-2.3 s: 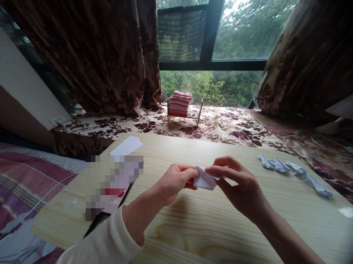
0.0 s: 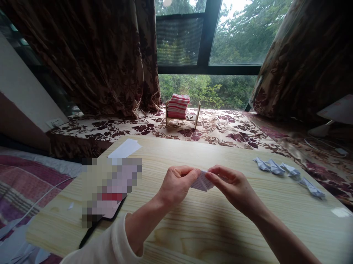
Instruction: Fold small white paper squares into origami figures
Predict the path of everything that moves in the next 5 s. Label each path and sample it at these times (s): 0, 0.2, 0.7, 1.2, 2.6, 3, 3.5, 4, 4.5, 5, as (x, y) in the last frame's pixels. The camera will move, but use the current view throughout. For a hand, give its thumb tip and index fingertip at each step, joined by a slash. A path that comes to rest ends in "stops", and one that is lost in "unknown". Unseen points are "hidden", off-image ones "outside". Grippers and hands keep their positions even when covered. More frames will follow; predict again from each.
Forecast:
folded white origami paper: (202, 181) (202, 182) (204, 181) (204, 181) (205, 169) (205, 169) (205, 169) (204, 180) (206, 179) (200, 163)
left hand: (203, 170)/(208, 178) (203, 172)/(206, 178) (202, 171)/(202, 175) (203, 172)/(203, 176) (200, 169)/(200, 171) (205, 176)/(204, 178) (201, 171)/(204, 177) (201, 178)/(206, 189) (201, 176)/(203, 191) (195, 165)/(197, 173)
right hand: (206, 174)/(207, 181) (205, 177)/(207, 182) (211, 169)/(213, 184) (209, 170)/(208, 181) (212, 166)/(213, 171) (211, 167)/(210, 173) (209, 169)/(210, 173) (205, 177)/(202, 179) (213, 172)/(211, 175) (227, 158)/(224, 164)

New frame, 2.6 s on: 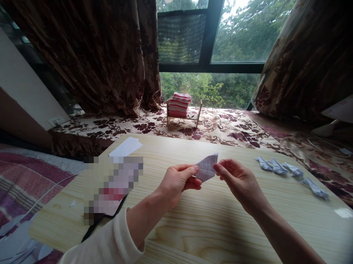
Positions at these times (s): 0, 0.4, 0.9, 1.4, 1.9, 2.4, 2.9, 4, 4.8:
folded white origami paper: (206, 168) (207, 168) (207, 168) (205, 179) (208, 178) (201, 162) (210, 167) (199, 184) (202, 182)
left hand: (202, 167)/(201, 170) (207, 174)/(206, 176) (203, 170)/(205, 176) (203, 177)/(208, 188) (202, 175)/(204, 189) (196, 164)/(198, 172) (199, 167)/(201, 171) (197, 174)/(196, 184) (201, 175)/(202, 181)
right hand: (214, 165)/(215, 170) (213, 166)/(212, 171) (211, 167)/(211, 171) (207, 175)/(204, 177) (215, 170)/(212, 174) (229, 157)/(225, 163) (212, 168)/(215, 179) (203, 176)/(201, 175) (204, 174)/(201, 178)

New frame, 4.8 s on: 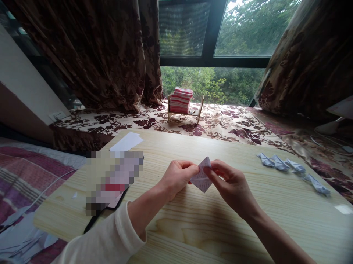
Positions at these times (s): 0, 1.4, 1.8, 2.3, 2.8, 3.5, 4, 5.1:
folded white origami paper: (202, 176) (200, 175) (201, 174) (203, 173) (204, 174) (205, 171) (206, 171) (207, 169)
left hand: (202, 169)/(203, 176) (199, 171)/(206, 173) (199, 172)/(211, 172) (201, 173)/(213, 172) (207, 172)/(214, 174) (206, 175)/(214, 166) (206, 169)/(210, 171) (203, 168)/(200, 172)
right hand: (205, 169)/(202, 173) (206, 174)/(197, 167) (206, 172)/(200, 168) (208, 170)/(204, 169) (208, 172)/(203, 170) (209, 165)/(207, 170) (208, 165)/(207, 169) (211, 163)/(208, 168)

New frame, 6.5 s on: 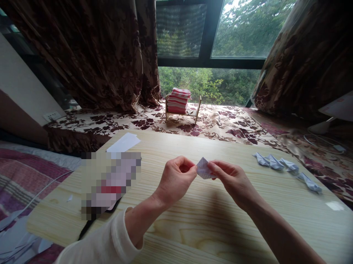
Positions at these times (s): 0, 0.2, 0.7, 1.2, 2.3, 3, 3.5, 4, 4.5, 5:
left hand: (199, 167)/(196, 170) (201, 168)/(197, 171) (202, 170)/(198, 170) (200, 171)/(203, 174) (201, 169)/(201, 167) (198, 170)/(208, 170) (199, 169)/(206, 169) (201, 171)/(208, 171) (202, 171)/(209, 171) (204, 171)/(206, 175)
right hand: (207, 164)/(201, 168) (207, 164)/(202, 170) (209, 164)/(203, 167) (207, 167)/(203, 168) (213, 162)/(210, 160) (209, 168)/(204, 167) (210, 171)/(205, 171) (208, 172)/(206, 173) stops

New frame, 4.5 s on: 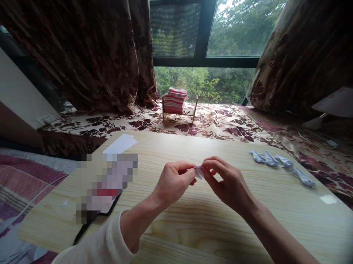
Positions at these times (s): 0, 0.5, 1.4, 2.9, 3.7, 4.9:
left hand: (197, 171)/(205, 170) (199, 170)/(202, 174) (195, 163)/(196, 167) (201, 167)/(202, 175) (198, 165)/(196, 174) (204, 171)/(199, 184)
right hand: (204, 170)/(201, 172) (202, 171)/(200, 173) (211, 156)/(206, 166) (202, 165)/(203, 174) (200, 167)/(201, 176) (208, 161)/(208, 172)

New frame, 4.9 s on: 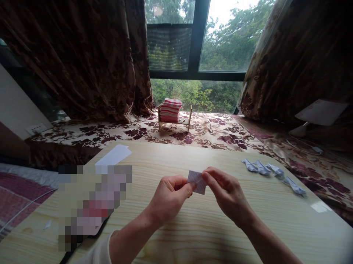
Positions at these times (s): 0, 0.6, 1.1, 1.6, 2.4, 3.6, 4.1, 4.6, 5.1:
left hand: (198, 184)/(194, 198) (198, 185)/(194, 200) (197, 183)/(191, 200) (200, 189)/(199, 201) (194, 184)/(196, 202) (188, 175)/(187, 182) (202, 185)/(198, 199) (197, 187)/(190, 199) (197, 189)/(198, 200)
right hand: (202, 174)/(202, 185) (201, 173)/(199, 185) (198, 176)/(195, 185) (204, 174)/(200, 182) (212, 164)/(208, 169) (204, 171)/(197, 175) (196, 181)/(195, 185) (206, 168)/(204, 176) (199, 174)/(200, 186)

